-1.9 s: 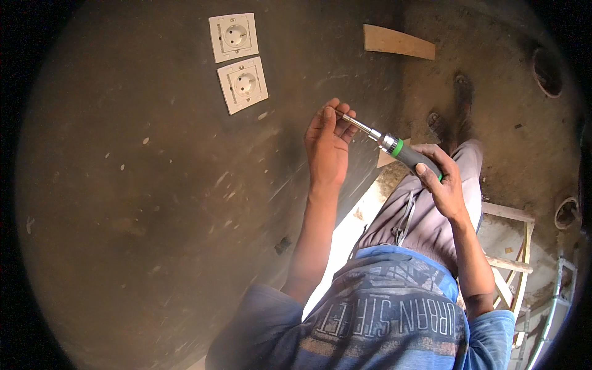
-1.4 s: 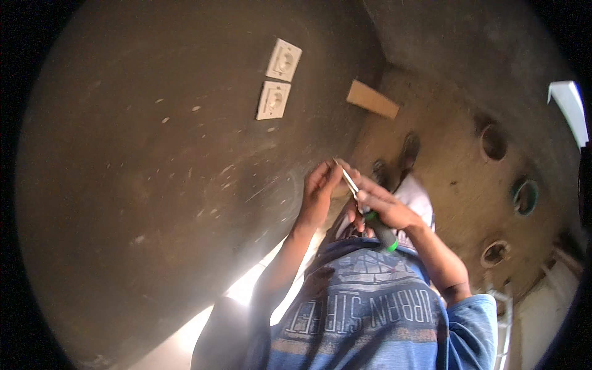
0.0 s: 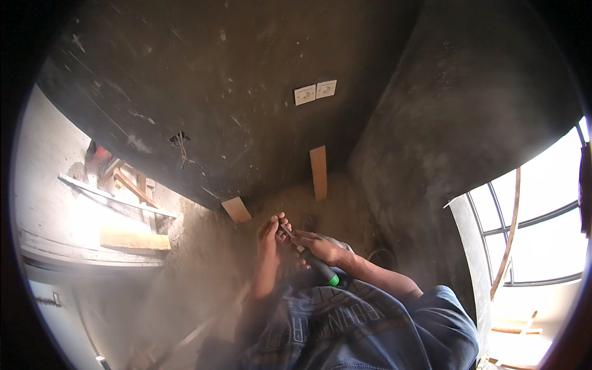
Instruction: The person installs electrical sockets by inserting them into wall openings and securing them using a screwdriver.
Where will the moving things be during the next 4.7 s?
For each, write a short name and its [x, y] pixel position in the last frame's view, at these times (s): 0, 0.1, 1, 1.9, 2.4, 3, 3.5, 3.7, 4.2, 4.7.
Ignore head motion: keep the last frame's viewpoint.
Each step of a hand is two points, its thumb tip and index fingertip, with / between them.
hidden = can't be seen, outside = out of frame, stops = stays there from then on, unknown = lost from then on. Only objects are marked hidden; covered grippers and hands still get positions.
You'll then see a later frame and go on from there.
green and black screwdriver: [311, 258] [316, 259] [389, 293] [323, 170] [315, 105] stops
left hand: [274, 218]/[282, 215] [280, 215]/[286, 212] [322, 288]/[320, 290] [295, 97]/[294, 87] [296, 97]/[295, 85] [294, 96]/[294, 84] [294, 98]/[294, 84] [293, 98]/[295, 86] [296, 97]/[300, 83] [294, 97]/[301, 84]
right hand: [295, 238]/[289, 245] [304, 241]/[299, 246] [361, 294]/[350, 287] [318, 172]/[317, 166] [314, 108]/[313, 91] [311, 107]/[307, 92] [309, 111]/[310, 94] stops

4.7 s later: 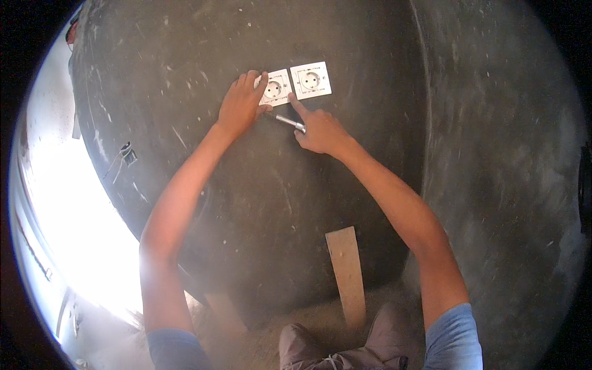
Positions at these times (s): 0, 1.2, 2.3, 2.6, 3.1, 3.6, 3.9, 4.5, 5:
green and black screwdriver: [302, 128] [306, 134] [294, 88] [296, 85] [298, 90] [295, 92] [298, 100] [296, 112] [295, 142]
right hand: [302, 135]/[298, 95] [298, 137]/[297, 98] [289, 104]/[283, 72] [289, 104]/[286, 70] [287, 103]/[291, 72] [289, 103]/[290, 79] [291, 107]/[297, 89] [289, 113]/[294, 93] [292, 142]/[291, 109]

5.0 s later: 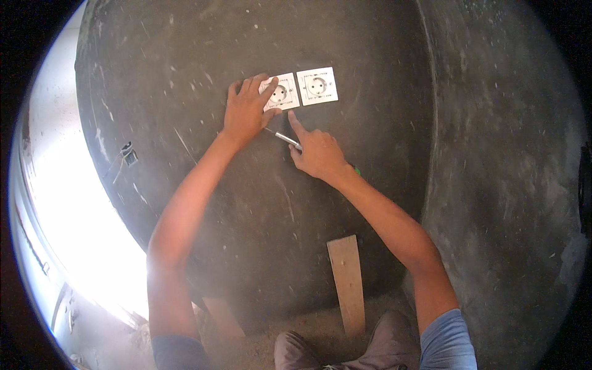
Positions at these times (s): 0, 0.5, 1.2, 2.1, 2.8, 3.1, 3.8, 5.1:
green and black screwdriver: [299, 147] [302, 138] [302, 135] [301, 138] [311, 138] [308, 129] [304, 125] [319, 118]
white square electrical socket: [280, 92] [280, 91] [281, 92] [279, 92] [283, 107] [283, 121] [281, 119] [288, 118]
left hand: [278, 110]/[276, 80] [277, 110]/[276, 79] [278, 108]/[279, 78] [277, 108]/[277, 78] [281, 127]/[280, 97] [277, 143]/[279, 113] [262, 122]/[265, 139] [279, 117]/[286, 128]
right hand: [296, 148]/[296, 113] [299, 140]/[297, 103] [302, 139]/[297, 102] [301, 144]/[297, 103] [294, 127]/[296, 127] [294, 118]/[296, 126] [293, 110]/[294, 129] [299, 111]/[304, 123]

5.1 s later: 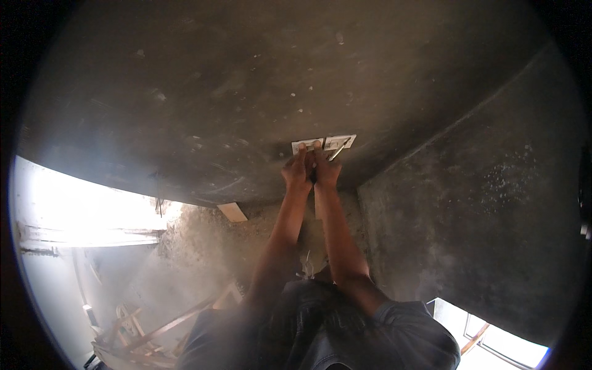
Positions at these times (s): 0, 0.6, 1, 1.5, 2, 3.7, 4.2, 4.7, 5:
green and black screwdriver: [332, 156] [334, 154] [333, 159] [332, 157] [338, 163] [343, 247] [332, 200] [344, 185] [332, 161]
left hand: [302, 146]/[306, 154] [303, 142]/[307, 147] [298, 147]/[306, 153] [290, 143]/[305, 149] stops
right hand: [318, 143]/[320, 153] [319, 139]/[321, 151] [318, 144]/[320, 156] [319, 142]/[322, 153] [327, 146]/[331, 148] [342, 264]/[345, 250] [335, 226]/[343, 204] [328, 186]/[328, 188] [320, 156]/[319, 153]

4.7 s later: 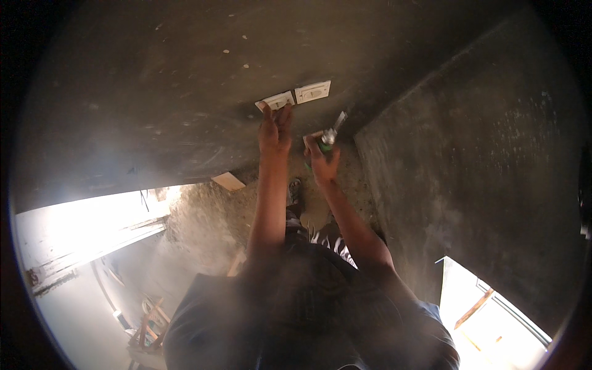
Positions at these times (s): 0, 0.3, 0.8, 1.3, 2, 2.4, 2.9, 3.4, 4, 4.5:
green and black screwdriver: [328, 139] [311, 115] [309, 112] [309, 111] [331, 164] [317, 153] [310, 151] [310, 150] [307, 149] [308, 155]
left hand: [261, 105]/[275, 104] [262, 105]/[277, 103] [264, 105]/[275, 105] [265, 104]/[273, 107] [276, 98]/[277, 107] [274, 98]/[277, 106] [277, 98]/[276, 106] [275, 98]/[277, 105] [274, 97]/[276, 106] [273, 104]/[278, 112]
right hand: [310, 143]/[311, 145] [296, 111]/[295, 108] [296, 110]/[296, 107] [294, 112]/[295, 105] [328, 178]/[337, 161] [323, 178]/[331, 153] [315, 174]/[321, 153] [313, 173]/[319, 153] [315, 176]/[320, 153] [331, 176]/[322, 170]

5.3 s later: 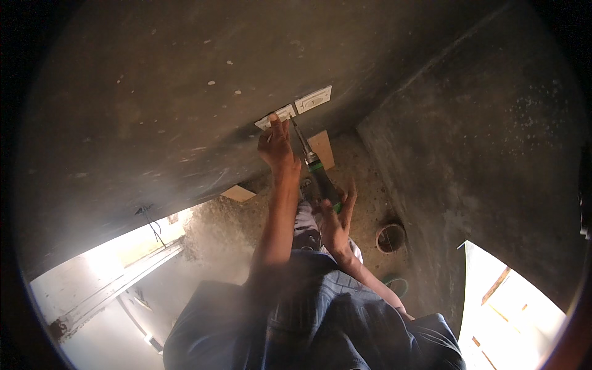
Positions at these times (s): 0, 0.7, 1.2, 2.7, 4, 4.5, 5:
right hand: [342, 195]/[338, 181] [342, 191]/[326, 188] [350, 192]/[339, 181] [345, 188]/[339, 175] [349, 188]/[346, 174] [338, 192]/[337, 176] [332, 187]/[329, 170]

